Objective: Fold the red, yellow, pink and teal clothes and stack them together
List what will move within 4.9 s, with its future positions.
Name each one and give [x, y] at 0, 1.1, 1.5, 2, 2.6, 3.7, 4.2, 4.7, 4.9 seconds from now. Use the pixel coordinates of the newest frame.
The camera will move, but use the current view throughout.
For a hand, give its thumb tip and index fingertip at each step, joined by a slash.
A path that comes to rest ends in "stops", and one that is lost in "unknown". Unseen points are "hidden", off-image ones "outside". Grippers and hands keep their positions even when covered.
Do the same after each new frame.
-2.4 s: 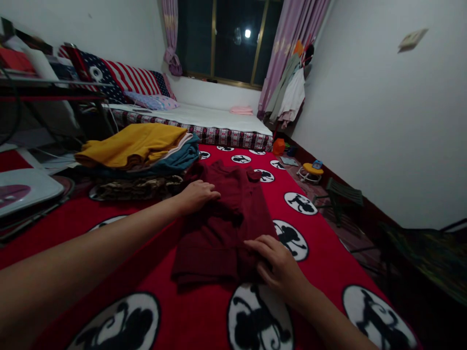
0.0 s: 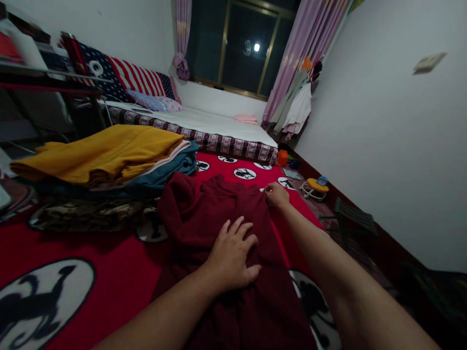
dark red zip-neck top: [226, 253] [225, 266] [222, 272] [219, 266] [227, 271] [237, 274] [239, 271] [238, 278] [239, 271]
left hand: [260, 269]/[257, 248] [243, 244]/[255, 238] [205, 338]/[241, 339] [171, 209]/[157, 219] [227, 256]/[241, 253] [203, 237]/[209, 234] [222, 257]/[211, 256] [199, 237]/[196, 234] [194, 259]/[195, 253]
right hand: [267, 191]/[265, 191] [261, 291]/[252, 267] [242, 255]/[231, 240] [209, 247]/[207, 235] [262, 219]/[254, 210] [299, 202]/[294, 194] [309, 232]/[307, 225] unknown

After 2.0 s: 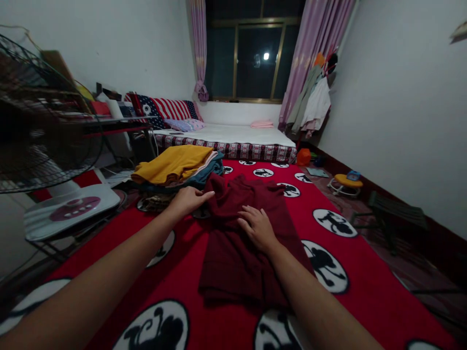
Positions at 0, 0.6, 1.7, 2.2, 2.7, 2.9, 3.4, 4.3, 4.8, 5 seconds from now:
dark red zip-neck top: [247, 233] [253, 236] [260, 237] [262, 239] [260, 237] [262, 238] [256, 239] [254, 239] stops
left hand: [213, 194]/[204, 203] [252, 226]/[262, 226] [234, 211]/[238, 209] [248, 224]/[241, 225] [231, 212]/[230, 210] [230, 225]/[231, 221] [239, 210]/[237, 214] [253, 228]/[258, 217] [256, 230]/[260, 215] [251, 219]/[252, 215]
right hand: [239, 220]/[237, 214] [275, 199]/[270, 195] [305, 186]/[300, 181] [320, 212]/[317, 207] unknown

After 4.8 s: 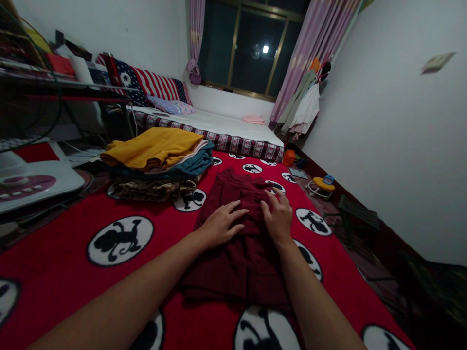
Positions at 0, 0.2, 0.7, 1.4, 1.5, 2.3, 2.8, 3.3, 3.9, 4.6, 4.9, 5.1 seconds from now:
dark red zip-neck top: [239, 236] [237, 236] [235, 231] [236, 232] [236, 233] [240, 235] [240, 239] [247, 194] [242, 210] [238, 207] [238, 209] [240, 212]
left hand: [242, 226]/[248, 211] [239, 215]/[239, 210] [230, 199]/[229, 188] [204, 269]/[205, 271] [201, 267]/[201, 273] [181, 236]/[203, 235] [189, 266]/[210, 267] [216, 181]/[213, 183] [212, 217]/[215, 205] [248, 211]/[250, 202] [249, 204]/[250, 197] [243, 198]/[244, 190]
right hand: [261, 205]/[262, 193] [245, 212]/[244, 199] [245, 212]/[247, 198] [245, 214]/[247, 200] [245, 214]/[247, 200] [291, 250]/[273, 240] [277, 265]/[266, 261] [284, 196]/[278, 197] [277, 226]/[273, 220] [250, 211]/[250, 202] [250, 202]/[249, 195] [253, 200]/[255, 192]

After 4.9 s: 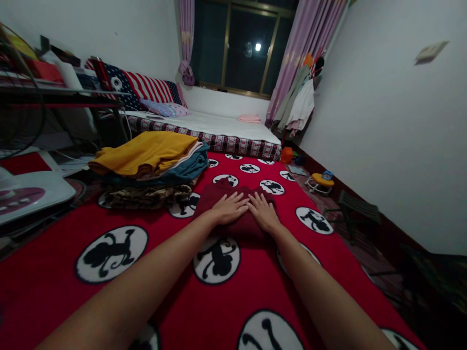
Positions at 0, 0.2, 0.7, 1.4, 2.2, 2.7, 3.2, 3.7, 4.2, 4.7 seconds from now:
dark red zip-neck top: [237, 212] [239, 214] [237, 214] [236, 213] [250, 215] [243, 205] [253, 173] [256, 214] [261, 219] [259, 218]
left hand: [248, 207]/[249, 199] [242, 200]/[242, 191] [218, 191]/[211, 183] [218, 193]/[204, 180] [212, 224]/[220, 221] [196, 207]/[199, 197] [180, 200]/[180, 191] [209, 218]/[213, 211] [220, 220]/[223, 216] [260, 223]/[262, 210]
right hand: [248, 204]/[248, 197] [251, 202]/[254, 193] [258, 202]/[269, 195] [261, 202]/[258, 195] [206, 207]/[209, 198] [235, 189]/[235, 187] [286, 173]/[285, 180] [296, 223]/[298, 219] [296, 241]/[295, 241] [260, 223]/[258, 208]

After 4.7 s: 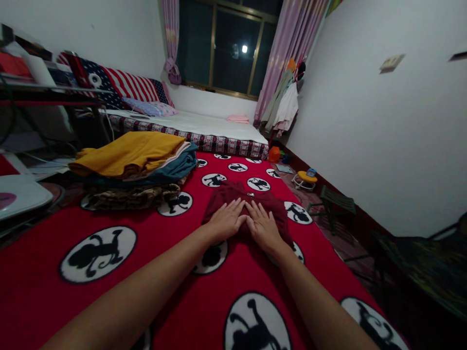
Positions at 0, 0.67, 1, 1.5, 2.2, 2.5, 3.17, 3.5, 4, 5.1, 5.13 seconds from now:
dark red zip-neck top: [246, 213] [248, 216] [246, 217] [246, 217] [249, 214] [251, 211] [246, 214] [246, 214] [246, 213] [231, 231] [230, 231]
left hand: [247, 217]/[248, 205] [238, 206]/[240, 205] [236, 205]/[233, 200] [227, 203]/[229, 203] [223, 202]/[220, 192] [221, 202]/[220, 192] [251, 219]/[245, 203] [227, 208]/[214, 197] [222, 211]/[209, 200] [211, 202]/[204, 191] [212, 203]/[204, 190]
right hand: [246, 217]/[245, 203] [239, 180]/[231, 176] [228, 185]/[219, 183] [228, 184]/[216, 187] [227, 180]/[222, 182] [218, 183]/[216, 184] [260, 213]/[261, 201] [271, 216]/[276, 207] [274, 216]/[287, 207] [251, 212]/[262, 206] [248, 212]/[260, 206]

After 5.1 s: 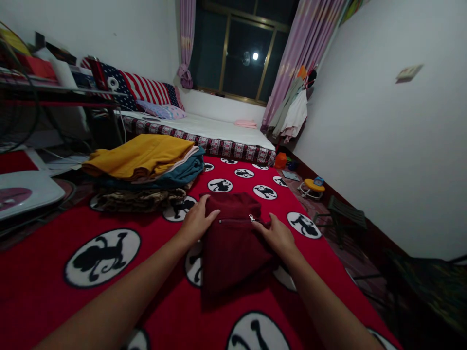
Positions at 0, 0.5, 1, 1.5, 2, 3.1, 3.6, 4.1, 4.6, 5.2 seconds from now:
dark red zip-neck top: [235, 240] [234, 242] [262, 225] [264, 154] [266, 174] stops
left hand: [218, 209]/[210, 196] [223, 221]/[218, 193] [223, 197]/[221, 188] [225, 211]/[228, 205] [226, 211]/[229, 206] [227, 211]/[229, 206] [226, 211]/[230, 205] [223, 206]/[228, 202] [221, 216]/[226, 212] [225, 226]/[225, 215]
right hand: [254, 222]/[267, 215] [242, 229]/[248, 221] [271, 203]/[275, 188] [270, 147]/[278, 138] [244, 175]/[249, 168] [243, 174]/[248, 167] [241, 173]/[248, 166] [231, 190]/[242, 185] [234, 210]/[234, 206] [238, 208]/[233, 210]

